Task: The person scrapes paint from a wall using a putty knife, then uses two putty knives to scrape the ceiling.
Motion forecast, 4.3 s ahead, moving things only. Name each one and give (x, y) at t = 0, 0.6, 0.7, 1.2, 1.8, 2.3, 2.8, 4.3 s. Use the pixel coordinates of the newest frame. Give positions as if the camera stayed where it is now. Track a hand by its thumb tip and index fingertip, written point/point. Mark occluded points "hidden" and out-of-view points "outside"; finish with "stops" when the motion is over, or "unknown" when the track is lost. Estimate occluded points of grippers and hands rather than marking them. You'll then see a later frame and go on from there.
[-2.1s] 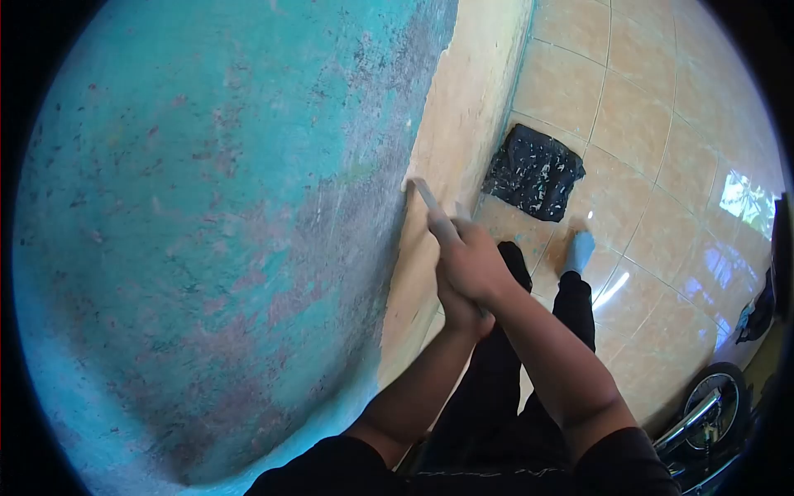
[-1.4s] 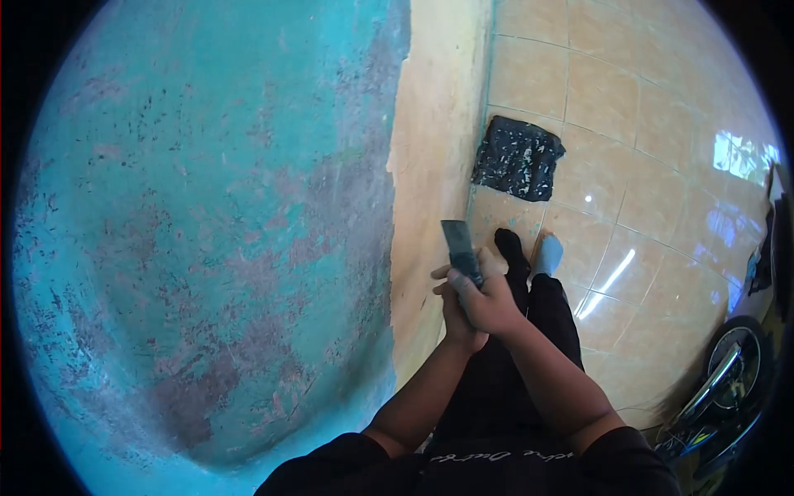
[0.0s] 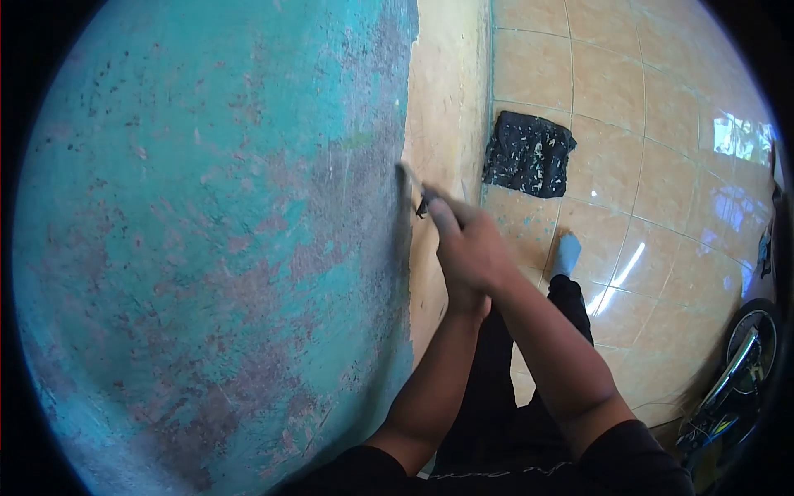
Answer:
scraper with cloth-wrapped handle: (438, 207) (438, 211) (432, 222) (435, 211) (436, 203) (437, 184) (435, 203) (436, 192)
green-handled putty knife: hidden hidden hidden (474, 202) hidden hidden (478, 193) (485, 191)
left hand: (447, 226)/(465, 208) (456, 228)/(474, 210) (456, 234)/(475, 214) (457, 226)/(475, 209) (459, 220)/(478, 205) (452, 209)/(472, 195) (464, 217)/(485, 204) (463, 217)/(490, 207)
right hand: (437, 205)/(431, 190) (440, 210)/(434, 201) (434, 227)/(432, 212) (440, 215)/(436, 202) (442, 205)/(438, 195) (436, 187)/(432, 179) (442, 205)/(437, 187) (439, 194)/(433, 167)

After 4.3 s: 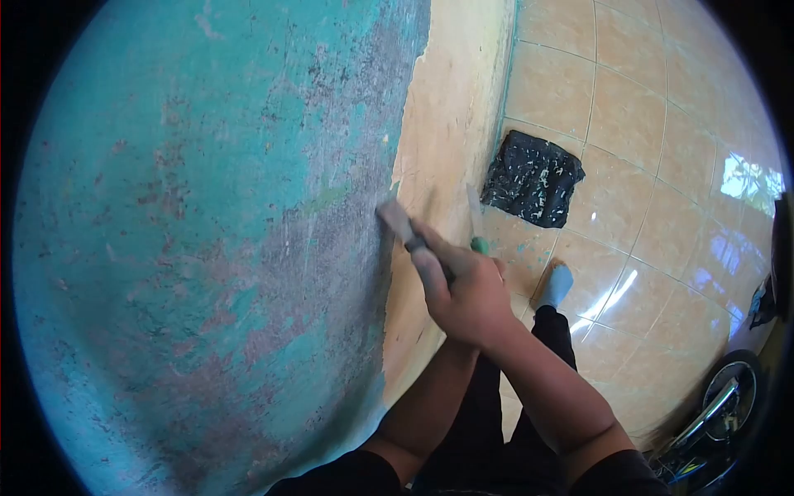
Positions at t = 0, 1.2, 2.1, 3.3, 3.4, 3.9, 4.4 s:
scraper with cloth-wrapped handle: (421, 252) (423, 228) (434, 208) (434, 209) (422, 236) (482, 253) (501, 334)
green-handled putty knife: (479, 241) (472, 215) (481, 200) (482, 207) (479, 230) (478, 296) (473, 380)
left hand: (450, 267)/(482, 260) (459, 254)/(482, 248) (465, 235)/(480, 223) (469, 235)/(476, 214) (468, 234)/(475, 213) (479, 277)/(497, 259) (451, 345)/(497, 358)
right hand: (423, 256)/(421, 219) (424, 235)/(425, 212) (435, 215)/(432, 198) (435, 215)/(432, 193) (433, 232)/(431, 200) (483, 269)/(473, 236) (508, 308)/(478, 298)

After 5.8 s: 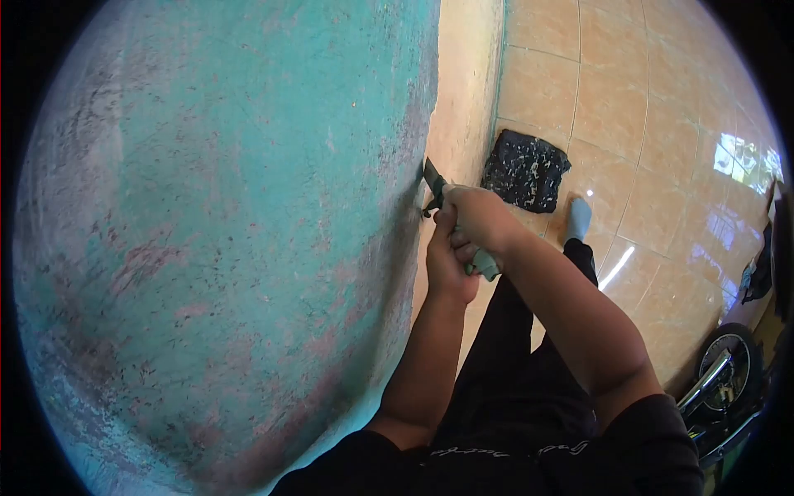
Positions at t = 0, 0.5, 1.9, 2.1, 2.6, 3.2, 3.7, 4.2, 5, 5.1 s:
scraper with cloth-wrapped handle: (457, 218) (473, 216) (464, 211) (463, 219) (500, 249) (484, 235) (475, 234) (461, 258) (526, 213) (520, 200)
green-handled putty knife: hidden (481, 253) (471, 246) (468, 238) (476, 246) (457, 244) (447, 234) (457, 244) (474, 263) (473, 274)
left hand: (440, 207)/(453, 221) (460, 201)/(473, 224) (444, 203)/(458, 210) (442, 207)/(454, 223) (459, 219)/(488, 216) (460, 234)/(467, 236) (475, 256)/(477, 252) (451, 237)/(501, 241) (434, 256)/(490, 263) (448, 267)/(489, 273)
right hand: (446, 192)/(441, 212) (465, 188)/(458, 211) (454, 188)/(445, 205) (450, 199)/(440, 217) (497, 227)/(479, 239) (507, 258)/(500, 234) (493, 257)/(495, 224) (464, 314)/(472, 271) (514, 204)/(520, 194) (516, 197)/(514, 185)

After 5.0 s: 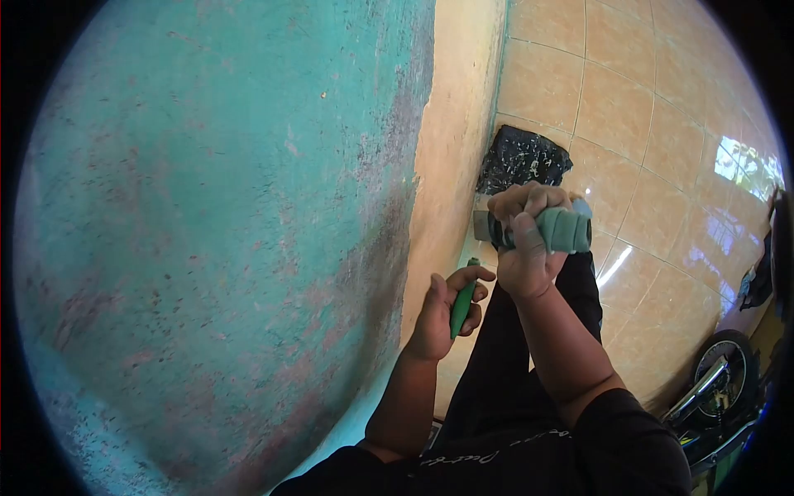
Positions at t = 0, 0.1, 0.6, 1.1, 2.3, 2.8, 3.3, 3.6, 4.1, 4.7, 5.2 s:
scraper with cloth-wrapped handle: (533, 228) (527, 213) (493, 190) (451, 192) (452, 190) (458, 203) (490, 183) (504, 169) (469, 166) (464, 167) (470, 183)
left hand: (424, 271)/(488, 277) (440, 280)/(486, 285) (445, 281)/(471, 285) (453, 283)/(470, 277) (467, 277)/(481, 275) (466, 273)/(481, 271) stops
right hand: (520, 218)/(527, 205) (523, 210)/(520, 193) (505, 172)/(499, 170) (440, 176)/(441, 171) (454, 179)/(456, 169) (461, 196)/(455, 187) (533, 186)/(510, 175) (538, 173)/(526, 158) (454, 151)/(460, 150) (450, 164)/(459, 157) (453, 188)/(463, 179)

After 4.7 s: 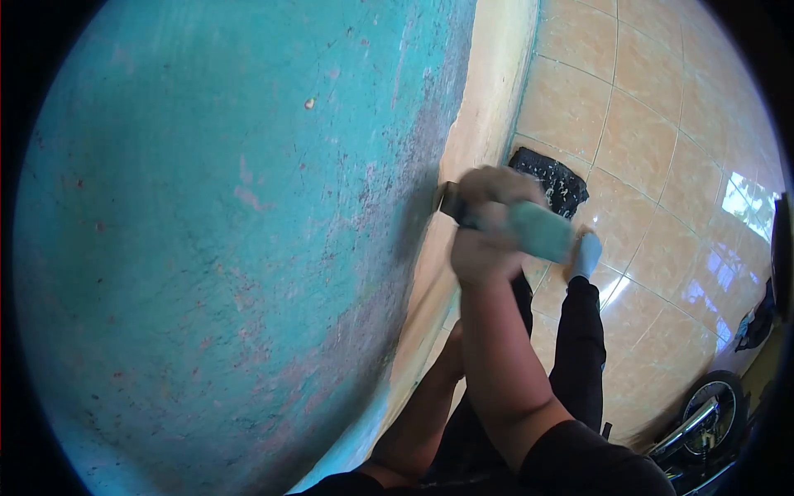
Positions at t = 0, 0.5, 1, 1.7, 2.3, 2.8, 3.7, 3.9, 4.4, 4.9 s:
scraper with cloth-wrapped handle: (502, 221) (510, 248) (553, 235) (528, 204) (539, 169) (595, 183) (552, 243) (493, 233) (514, 274) (529, 266)
right hand: (485, 216)/(496, 206) (489, 255)/(500, 240) (580, 249)/(575, 231) (505, 210)/(514, 194) (523, 172)/(547, 154) (630, 206)/(628, 187) (544, 262)/(541, 230) (472, 242)/(480, 217) (485, 287)/(495, 266) (553, 311)/(540, 289)

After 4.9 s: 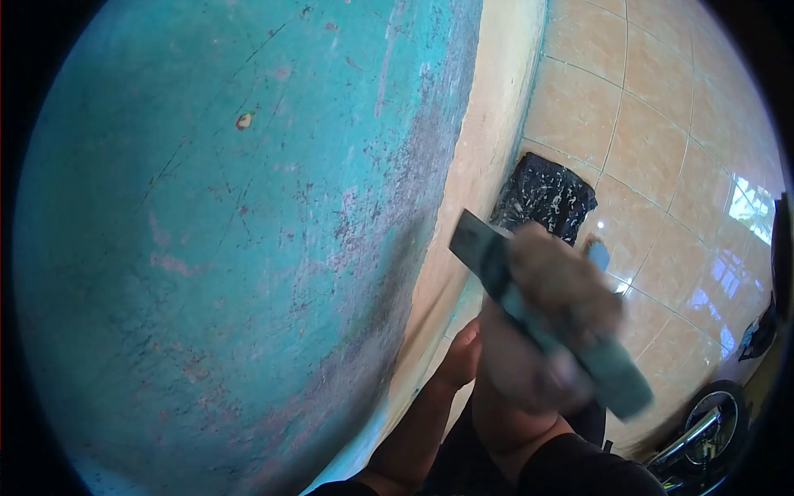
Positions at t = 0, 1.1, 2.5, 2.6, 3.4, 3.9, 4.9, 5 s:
scraper with cloth-wrapped handle: (548, 312) (565, 226) (581, 180) (602, 159) (616, 123) (681, 193) (612, 348) (599, 317)
green-handled putty knife: hidden hidden hidden hidden hidden (549, 276) (598, 320) (570, 296)
left hand: (499, 329)/(510, 322) (506, 327)/(514, 318) (521, 319)/(526, 310) (526, 317)/(530, 309) (541, 299)/(546, 296) (542, 284)/(565, 284) (622, 353)/(622, 310) (567, 319)/(599, 301)
right hand: (573, 372)/(558, 338) (561, 245)/(563, 216) (543, 184)/(559, 168) (594, 175)/(600, 147) (611, 136)/(596, 130) (648, 172)/(640, 165) (630, 352)/(640, 292) (598, 324)/(588, 276)

